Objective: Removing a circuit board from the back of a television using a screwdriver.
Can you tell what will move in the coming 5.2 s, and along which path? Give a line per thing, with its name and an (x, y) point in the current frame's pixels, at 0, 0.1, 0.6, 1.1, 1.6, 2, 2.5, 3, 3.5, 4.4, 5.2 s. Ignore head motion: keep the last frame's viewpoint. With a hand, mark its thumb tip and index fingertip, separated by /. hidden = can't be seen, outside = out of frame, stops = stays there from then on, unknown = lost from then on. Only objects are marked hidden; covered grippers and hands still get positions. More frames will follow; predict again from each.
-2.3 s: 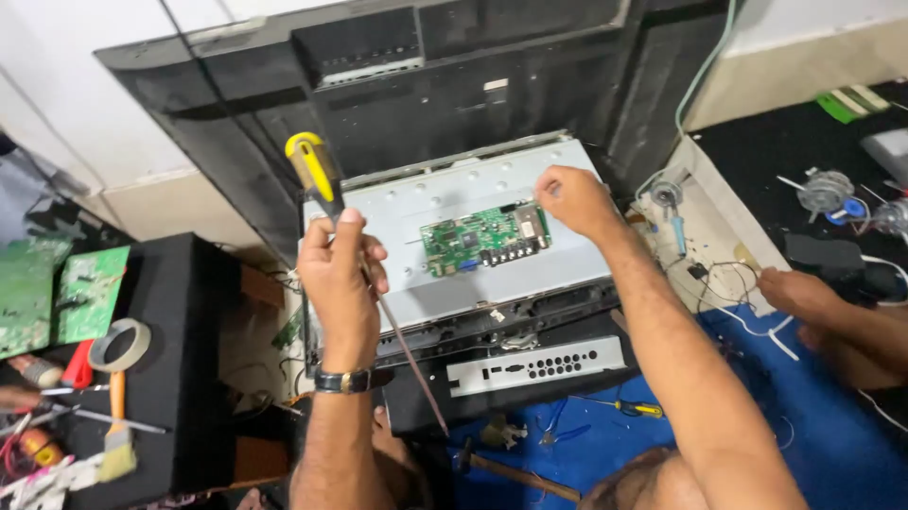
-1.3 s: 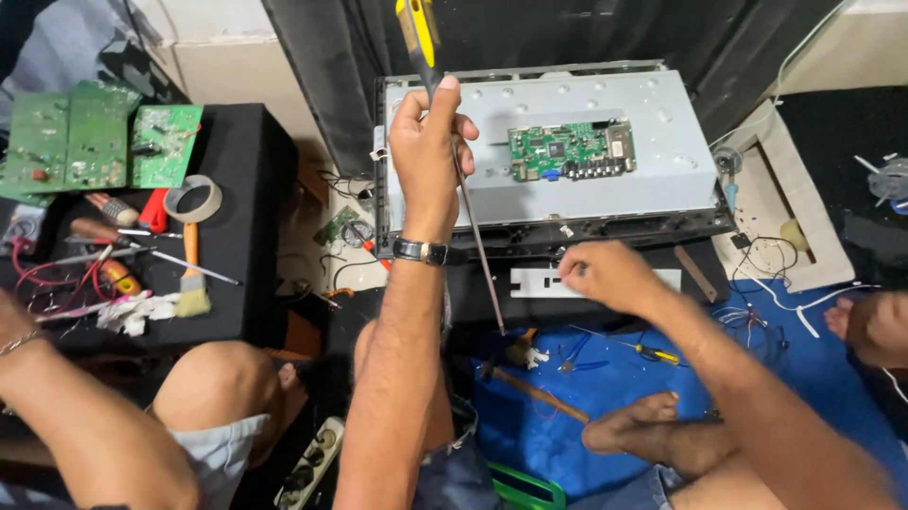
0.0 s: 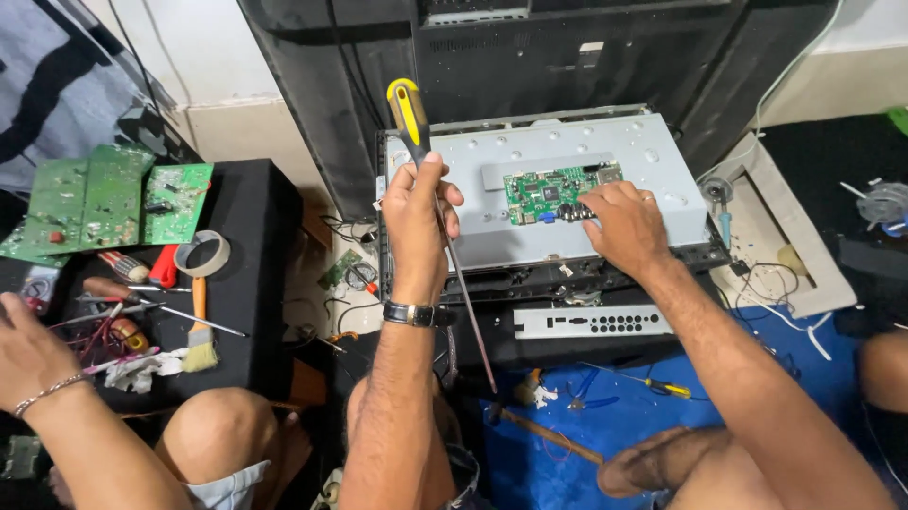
long screwdriver with yellow and black handle: (437, 213) (441, 212) (453, 221) (481, 237) (496, 245) (485, 241) (470, 240) (466, 237) (463, 238) (465, 238) (480, 243)
green TV main board with blue VGA port: (562, 194) (561, 193) (610, 127) (615, 166) (562, 184) (536, 174) (505, 158) (501, 159) (497, 158) (501, 163) (515, 166)
left hand: (431, 156)/(438, 172) (434, 156)/(442, 171) (449, 160)/(459, 173) (492, 178)/(493, 187) (473, 149)/(520, 174) (496, 162)/(493, 167) (453, 157)/(455, 180) (449, 160)/(450, 183) (446, 160)/(450, 182) (450, 162)/(454, 182) (463, 165)/(463, 188)
right hand: (585, 224)/(583, 201) (583, 221)/(582, 206) (628, 178)/(634, 152) (625, 195)/(628, 176) (600, 215)/(596, 196) (612, 187)/(627, 143) (649, 205)/(652, 181) (609, 232)/(602, 228) (552, 264)/(549, 261) (552, 263)/(546, 257) (555, 255)/(544, 249)

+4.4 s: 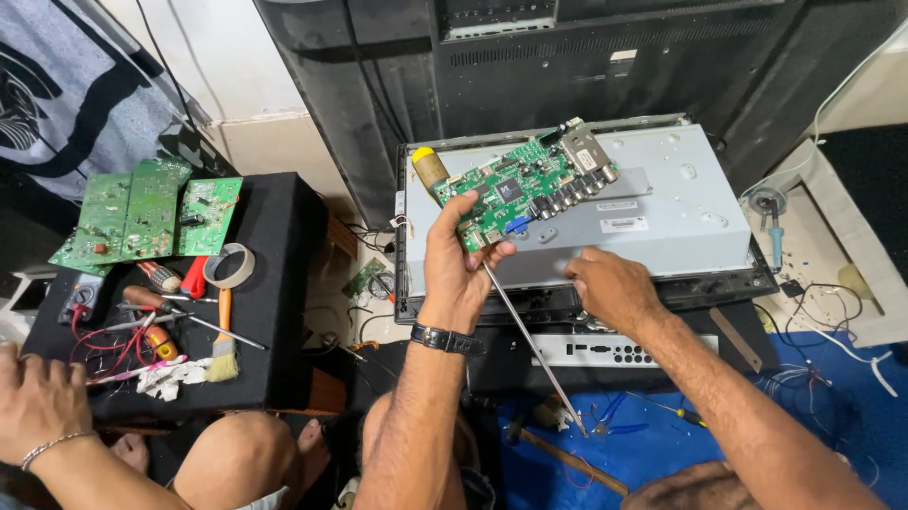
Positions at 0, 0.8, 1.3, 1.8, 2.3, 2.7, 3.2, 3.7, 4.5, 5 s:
long screwdriver with yellow and black handle: (484, 265) (500, 270) (514, 268) (534, 273) (537, 272) (539, 270) (539, 269) (541, 269) (543, 263) (543, 255)
green TV main board with blue VGA port: (525, 187) (540, 190) (550, 183) (573, 190) (572, 191) (573, 196) (569, 195) (571, 195) (573, 184) (578, 176)
left hand: (471, 187)/(474, 206) (484, 189)/(484, 212) (493, 187)/(492, 209) (518, 188)/(517, 212) (525, 187)/(523, 209) (537, 186)/(531, 202) (542, 193)/(531, 197) (553, 198)/(540, 202) (558, 197)/(541, 200) (561, 199)/(545, 203)
right hand: (580, 284)/(574, 277) (583, 276)/(572, 270) (598, 243)/(596, 230) (597, 234)/(596, 223) (594, 230)/(597, 220) (595, 230)/(600, 225) (591, 231)/(601, 224) (591, 232)/(605, 229) (592, 225)/(583, 236) (600, 222)/(589, 229)

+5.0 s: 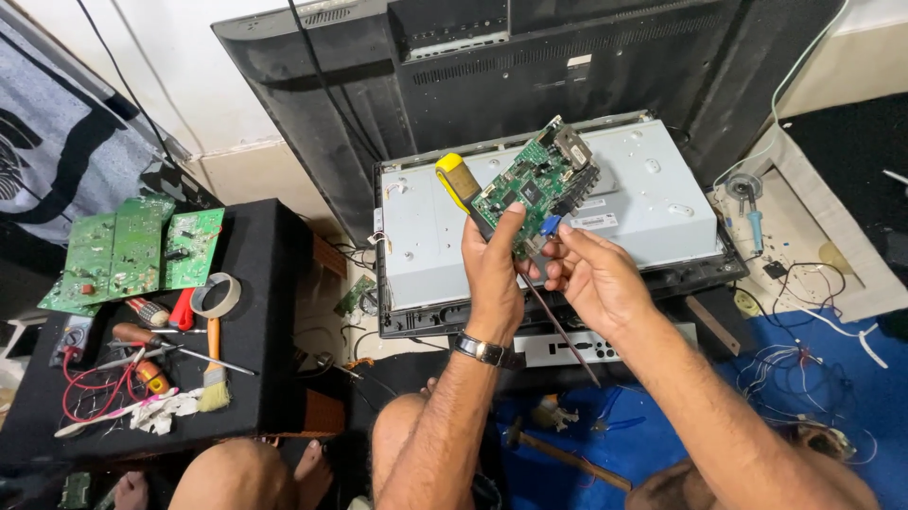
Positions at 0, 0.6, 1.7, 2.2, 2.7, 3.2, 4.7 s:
long screwdriver with yellow and black handle: (511, 262) (514, 256) (530, 262) (516, 279) (499, 272) (497, 271) (508, 277)
green TV main board with blue VGA port: (535, 184) (540, 175) (574, 150) (586, 153) (517, 182) (522, 189) (554, 211)
left hand: (521, 207)/(508, 212) (528, 206)/(512, 209) (566, 224)/(540, 208) (555, 220)/(535, 183) (513, 204)/(502, 204) (508, 207)/(495, 208) (527, 218)/(517, 219)
right hand: (564, 225)/(556, 233) (563, 226)/(561, 236) (576, 214)/(569, 217) (604, 208)/(607, 207) (569, 230)/(582, 209) (584, 214)/(582, 203) (590, 256)/(548, 204)

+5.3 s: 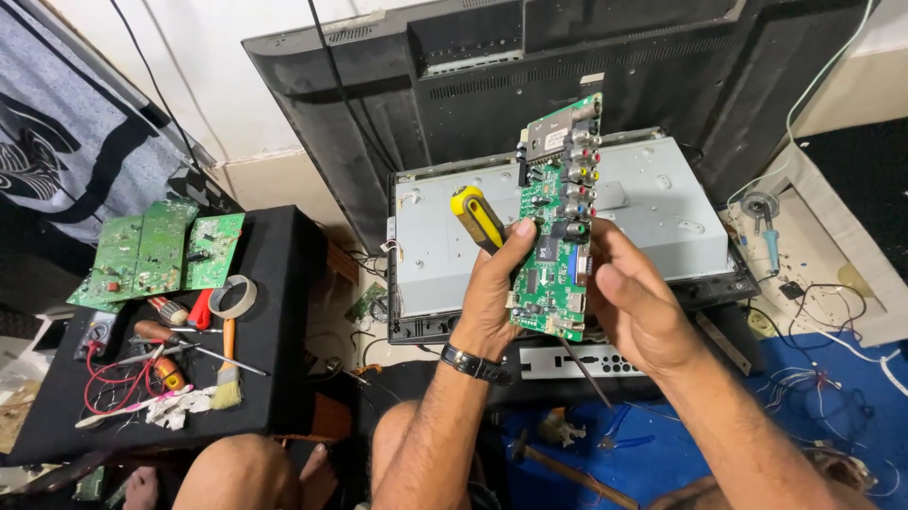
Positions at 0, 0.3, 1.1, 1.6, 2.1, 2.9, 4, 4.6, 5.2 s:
long screwdriver with yellow and black handle: (522, 286) (520, 288) (490, 268) (540, 288) (679, 336) (663, 288) (694, 284) (782, 271) (723, 272)
green TV main board with blue VGA port: (556, 220) (557, 222) (519, 202) (493, 197) (455, 197) (550, 230) (535, 218) (553, 219) (605, 246)
left hand: (529, 229)/(523, 232) (528, 231)/(524, 234) (500, 229)/(502, 216) (495, 240)/(488, 213) (481, 224)/(472, 210) (570, 224)/(566, 208) (564, 235)/(548, 211) (571, 242)/(569, 230) (593, 275)/(585, 259)
right hand: (595, 277)/(562, 216) (580, 286)/(559, 225) (541, 326)/(533, 328) (582, 321)/(571, 313) (723, 365)/(706, 382) (678, 332)/(658, 359) (705, 333)/(674, 350) (771, 310)/(732, 314) (685, 339)/(670, 308)

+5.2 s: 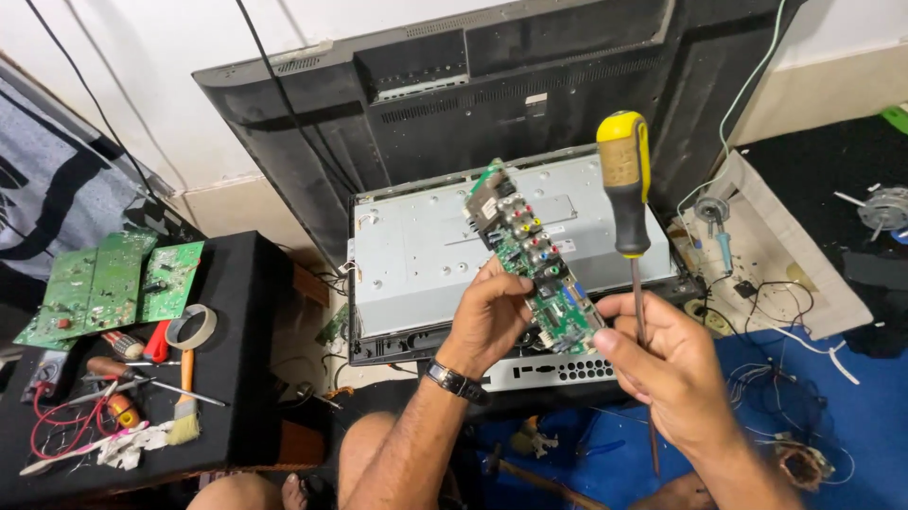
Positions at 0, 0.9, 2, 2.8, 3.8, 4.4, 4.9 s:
long screwdriver with yellow and black handle: (636, 276) (605, 306) (622, 284) (619, 289) (715, 248) (685, 265) (647, 262)
green TV main board with blue VGA port: (533, 258) (554, 309) (549, 273) (551, 273) (483, 258) (482, 262) (480, 268)
left hand: (525, 286)/(518, 271) (559, 290)/(570, 254) (539, 270)/(538, 237) (555, 279)/(531, 242) (472, 260)/(467, 222) (462, 261)/(460, 238) (445, 256)/(448, 243)
right hand: (605, 340)/(595, 312) (582, 369)/(580, 364) (593, 326)/(591, 315) (587, 308)/(596, 311) (695, 270)/(688, 269) (672, 278)/(666, 276) (642, 281)/(635, 281)

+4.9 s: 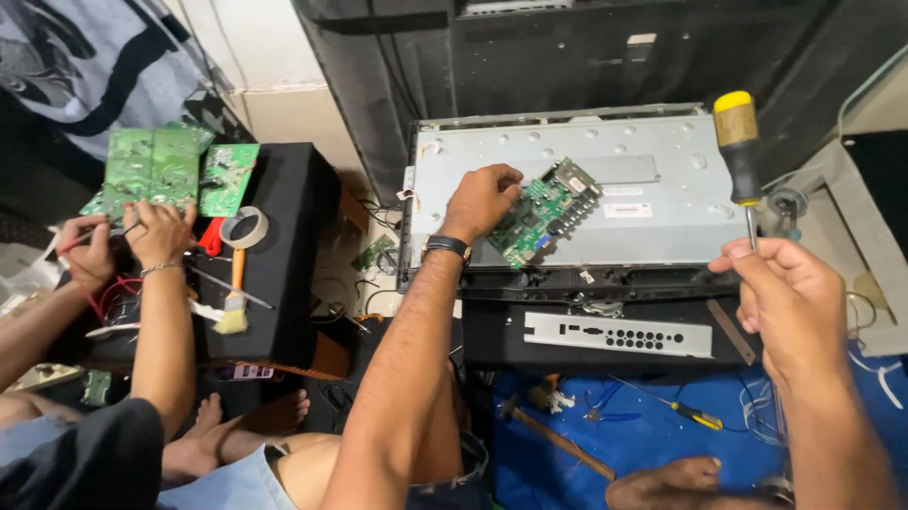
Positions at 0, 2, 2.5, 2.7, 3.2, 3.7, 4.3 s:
long screwdriver with yellow and black handle: (752, 234) hidden hidden hidden (771, 229) (739, 220) (750, 232)
small clear plastic bag of screws: hidden hidden hidden hidden (351, 237) (450, 150) (628, 234)
left hand: (512, 192)/(517, 179) (122, 194)/(125, 211) (139, 201)/(139, 215) (150, 205)/(155, 211) (335, 247)/(332, 241) (439, 181)/(430, 168) (595, 209)/(620, 201)

